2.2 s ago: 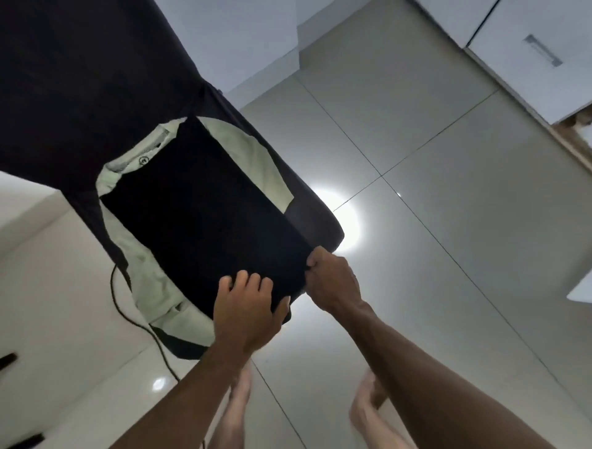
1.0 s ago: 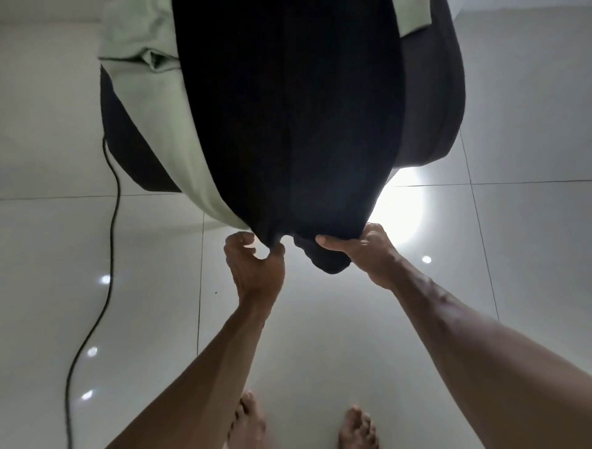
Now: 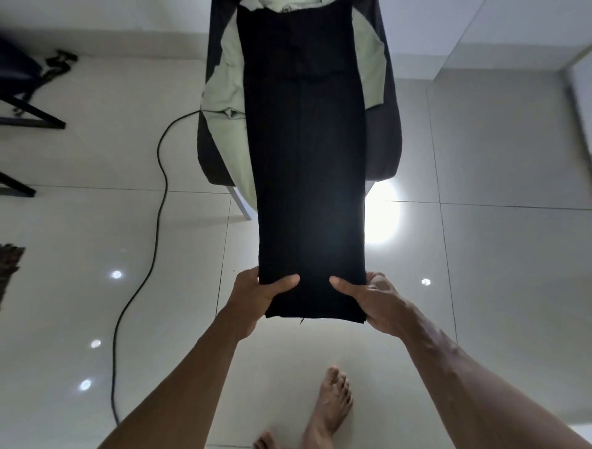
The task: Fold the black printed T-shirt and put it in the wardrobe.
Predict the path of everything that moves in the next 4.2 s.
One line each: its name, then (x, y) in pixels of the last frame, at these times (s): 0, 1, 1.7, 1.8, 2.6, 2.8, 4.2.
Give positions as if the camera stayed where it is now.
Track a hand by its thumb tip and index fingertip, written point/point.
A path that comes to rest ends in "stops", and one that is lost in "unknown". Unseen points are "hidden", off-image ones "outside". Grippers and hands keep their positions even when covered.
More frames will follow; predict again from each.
black printed T-shirt: (308, 157) outside (300, 57) (301, 62) (301, 77) (301, 76) (300, 58)
left hand: (297, 277)/(289, 269) (291, 130)/(282, 94) outside/(258, 1) (275, 6)/(262, 18) (259, 1)/(256, 22) (262, 3)/(245, 19) (297, 92)/(264, 87)
right hand: (331, 281)/(329, 280) (397, 135)/(360, 89) outside outside/(324, 3) outside/(332, 19) outside/(344, 20) (355, 116)/(363, 123)

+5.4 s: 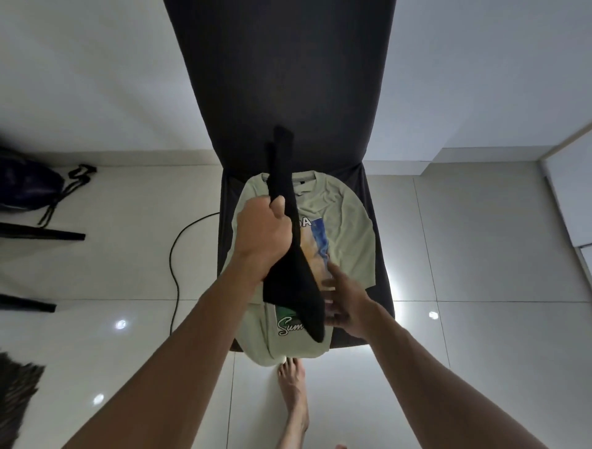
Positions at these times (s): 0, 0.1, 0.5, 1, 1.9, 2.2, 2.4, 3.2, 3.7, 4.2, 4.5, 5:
black printed T-shirt: (290, 248) (292, 258) (296, 266) (304, 245) (303, 256) stops
left hand: (277, 195)/(280, 219) (268, 192)/(276, 219) (235, 211)/(245, 228) (248, 226)/(260, 237) (265, 310)/(266, 323) (262, 316)/(260, 325) (265, 310)/(252, 304) (283, 209)/(265, 193) (275, 234)/(258, 216) (262, 256)/(249, 265) (270, 245)/(262, 253) (275, 230)/(269, 221)
right hand: (324, 263)/(315, 290) (324, 260)/(301, 294) (329, 219)/(329, 235) (328, 219)/(329, 216) (356, 298)/(361, 317) (361, 310)/(363, 322) (362, 301)/(364, 291) (313, 205)/(324, 187) (332, 227)/(343, 207) (342, 251)/(351, 252) (333, 241)/(341, 245) (332, 230)/(325, 231)

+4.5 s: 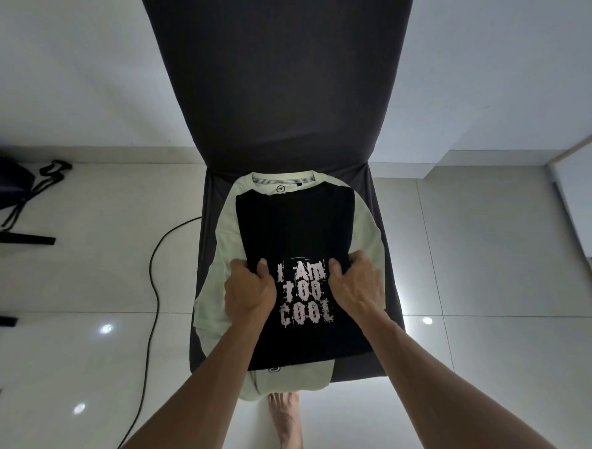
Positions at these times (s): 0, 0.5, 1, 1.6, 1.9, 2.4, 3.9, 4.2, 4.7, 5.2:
black printed T-shirt: (301, 275) (300, 271) (378, 283) hidden hidden hidden outside outside outside outside
left hand: (260, 259)/(251, 268) (266, 242)/(259, 231) (347, 219)/(337, 203) unknown
right hand: (336, 255)/(345, 260) (335, 243)/(327, 243) (449, 244)/(430, 255) unknown

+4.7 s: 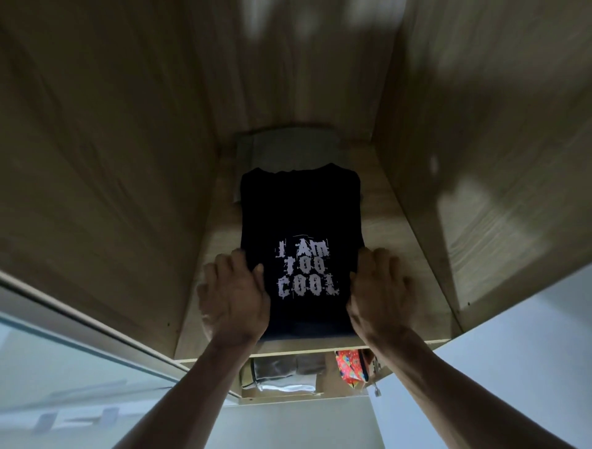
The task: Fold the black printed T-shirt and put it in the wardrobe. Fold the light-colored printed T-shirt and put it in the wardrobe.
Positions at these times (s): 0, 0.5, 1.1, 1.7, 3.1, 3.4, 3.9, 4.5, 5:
left hand: (256, 267)/(244, 263) (282, 280)/(278, 260) outside unknown
right hand: (359, 301)/(363, 266) (323, 296)/(327, 261) outside/(271, 367) unknown

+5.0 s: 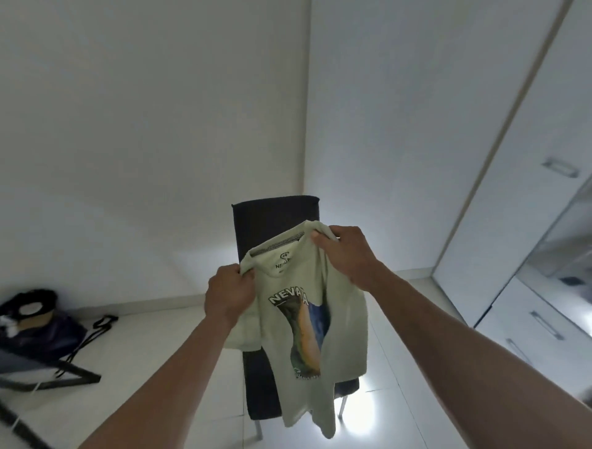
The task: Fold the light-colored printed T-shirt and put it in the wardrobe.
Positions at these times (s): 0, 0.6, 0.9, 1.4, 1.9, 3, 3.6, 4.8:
light green printed T-shirt: (301, 324) (441, 371) (446, 377) (433, 425) (445, 386) (305, 370) (348, 445) (305, 348)
left hand: (250, 269)/(252, 283) (346, 249)/(353, 246) (330, 238)/(344, 230) (334, 191)/(329, 183) (216, 242)/(231, 229) (154, 273)/(159, 269) (157, 288)/(160, 291) (231, 322)/(233, 325)
right hand: (311, 231)/(314, 245) (351, 257)/(339, 266) (365, 265)/(350, 256) (320, 245)/(314, 234) (343, 252)/(365, 235) (377, 220)/(383, 235) (435, 248)/(435, 263) (353, 290)/(350, 295)

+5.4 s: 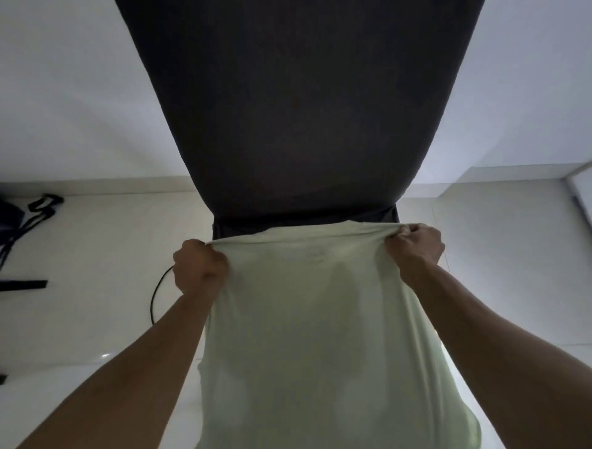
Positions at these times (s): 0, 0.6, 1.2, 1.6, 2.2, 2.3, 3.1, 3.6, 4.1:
light green printed T-shirt: (319, 338) (314, 341) (314, 341) (314, 341) (309, 331) (305, 331) (310, 345) (333, 333) (341, 324)
left hand: (204, 255)/(206, 256) (276, 298)/(269, 273) (277, 385)/(279, 338) (198, 443)/(240, 410) (174, 436)/(195, 437) (177, 441)/(193, 442) (183, 320)/(199, 324) (285, 302)/(291, 300) (325, 298)/(335, 282)
right hand: (407, 231)/(397, 231) (339, 301)/(351, 273) (324, 414)/(342, 372) outside outside outside outside outside outside

